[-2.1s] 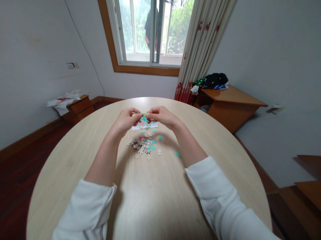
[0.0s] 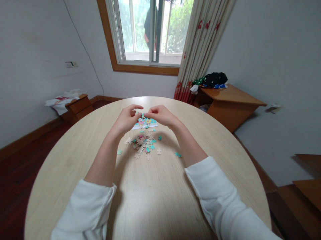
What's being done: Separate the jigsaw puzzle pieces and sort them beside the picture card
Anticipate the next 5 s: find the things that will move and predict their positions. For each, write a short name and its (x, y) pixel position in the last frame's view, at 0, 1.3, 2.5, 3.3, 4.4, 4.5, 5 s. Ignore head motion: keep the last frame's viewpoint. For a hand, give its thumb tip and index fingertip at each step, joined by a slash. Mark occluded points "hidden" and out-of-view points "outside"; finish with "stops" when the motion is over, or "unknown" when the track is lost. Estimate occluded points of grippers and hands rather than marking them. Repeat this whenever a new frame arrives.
colorful joined jigsaw section: (143, 117) (144, 116) (144, 114) (147, 127) hidden hidden hidden
left hand: (142, 115)/(144, 110) (145, 115)/(143, 118) (144, 115)/(140, 116) (144, 128)/(138, 131) (139, 135)/(133, 136) (138, 136)/(133, 136) (134, 138)/(130, 138)
right hand: (142, 115)/(151, 119) (141, 114)/(148, 118) (142, 114)/(154, 120) (152, 130)/(157, 134) (153, 133)/(157, 136) (153, 133)/(157, 137) (148, 142)/(148, 142)

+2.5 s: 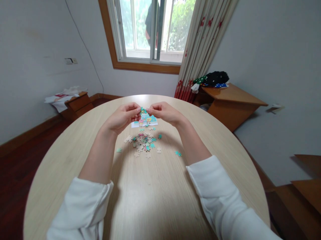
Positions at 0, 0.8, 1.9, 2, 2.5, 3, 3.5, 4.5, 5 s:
colorful joined jigsaw section: (143, 111) (146, 124) hidden hidden hidden hidden hidden hidden hidden
left hand: (144, 111)/(140, 113) (143, 125)/(137, 128) (138, 132)/(132, 133) (138, 133)/(132, 133) (133, 135)/(129, 136) (133, 137)/(129, 136) (133, 136)/(130, 139) stops
right hand: (141, 110)/(153, 116) (152, 127)/(156, 131) (153, 130)/(157, 134) (153, 131)/(156, 134) (148, 139)/(148, 140) (148, 144)/(141, 141) (149, 142)/(142, 141) (151, 142)/(145, 138) (154, 146)/(141, 136)

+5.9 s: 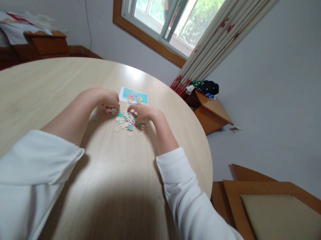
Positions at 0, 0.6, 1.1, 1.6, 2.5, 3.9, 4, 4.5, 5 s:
right hand: (138, 125)/(127, 113) (139, 124)/(130, 115) (142, 116)/(135, 113) (140, 111)/(138, 112) (138, 124)/(137, 119) (141, 123)/(138, 121) (141, 122)/(138, 121) (139, 116)/(135, 113) (130, 134)/(120, 113)

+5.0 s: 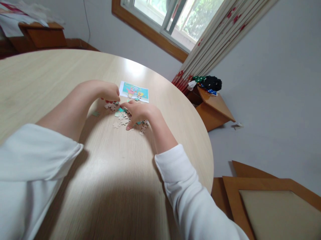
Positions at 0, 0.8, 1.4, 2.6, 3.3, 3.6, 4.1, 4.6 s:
left hand: (119, 106)/(113, 107) (117, 103)/(115, 105) (117, 103)/(114, 105) (120, 105)/(117, 106) (128, 106)/(129, 105) (132, 104)/(130, 105) (131, 106)/(127, 110) (130, 104)/(128, 105)
right hand: (129, 130)/(119, 108) (136, 113)/(131, 112) (137, 108)/(140, 111) (138, 116)/(135, 110) (137, 103)/(132, 105) (134, 100)/(130, 102) (134, 102)/(133, 101) (138, 99)/(133, 98)

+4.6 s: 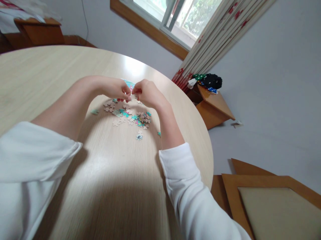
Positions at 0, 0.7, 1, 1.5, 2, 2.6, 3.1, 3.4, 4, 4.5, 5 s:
left hand: (130, 102)/(127, 103) (129, 104)/(123, 105) (129, 107)/(122, 107) (134, 105)/(125, 106) (139, 105)/(128, 106) (129, 107)/(120, 104) (129, 108)/(121, 105) (128, 106)/(122, 105) (128, 105)/(124, 105) (127, 104)/(124, 103) (129, 108)/(130, 106)
right hand: (138, 96)/(132, 96) (135, 101)/(133, 101) (134, 104)/(133, 105) (136, 102)/(135, 105) (140, 105)/(138, 106) (142, 118)/(138, 114) (142, 105)/(140, 106) (140, 101)/(141, 102) (143, 101)/(143, 102) (138, 121)/(139, 119) (139, 115)/(138, 115)

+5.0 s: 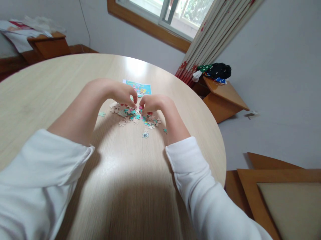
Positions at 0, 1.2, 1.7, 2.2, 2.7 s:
pile of loose jigsaw pieces: (136, 115) (135, 117) (135, 114) (130, 113) (134, 106)
left hand: (135, 109)/(136, 107) (134, 106)/(129, 108) (133, 101)/(132, 99) (122, 122)/(117, 99) (128, 111)/(132, 110)
right hand: (145, 115)/(144, 115) (165, 125)/(170, 109) (153, 129)/(161, 114) (132, 130)/(143, 109) (137, 112)/(133, 110)

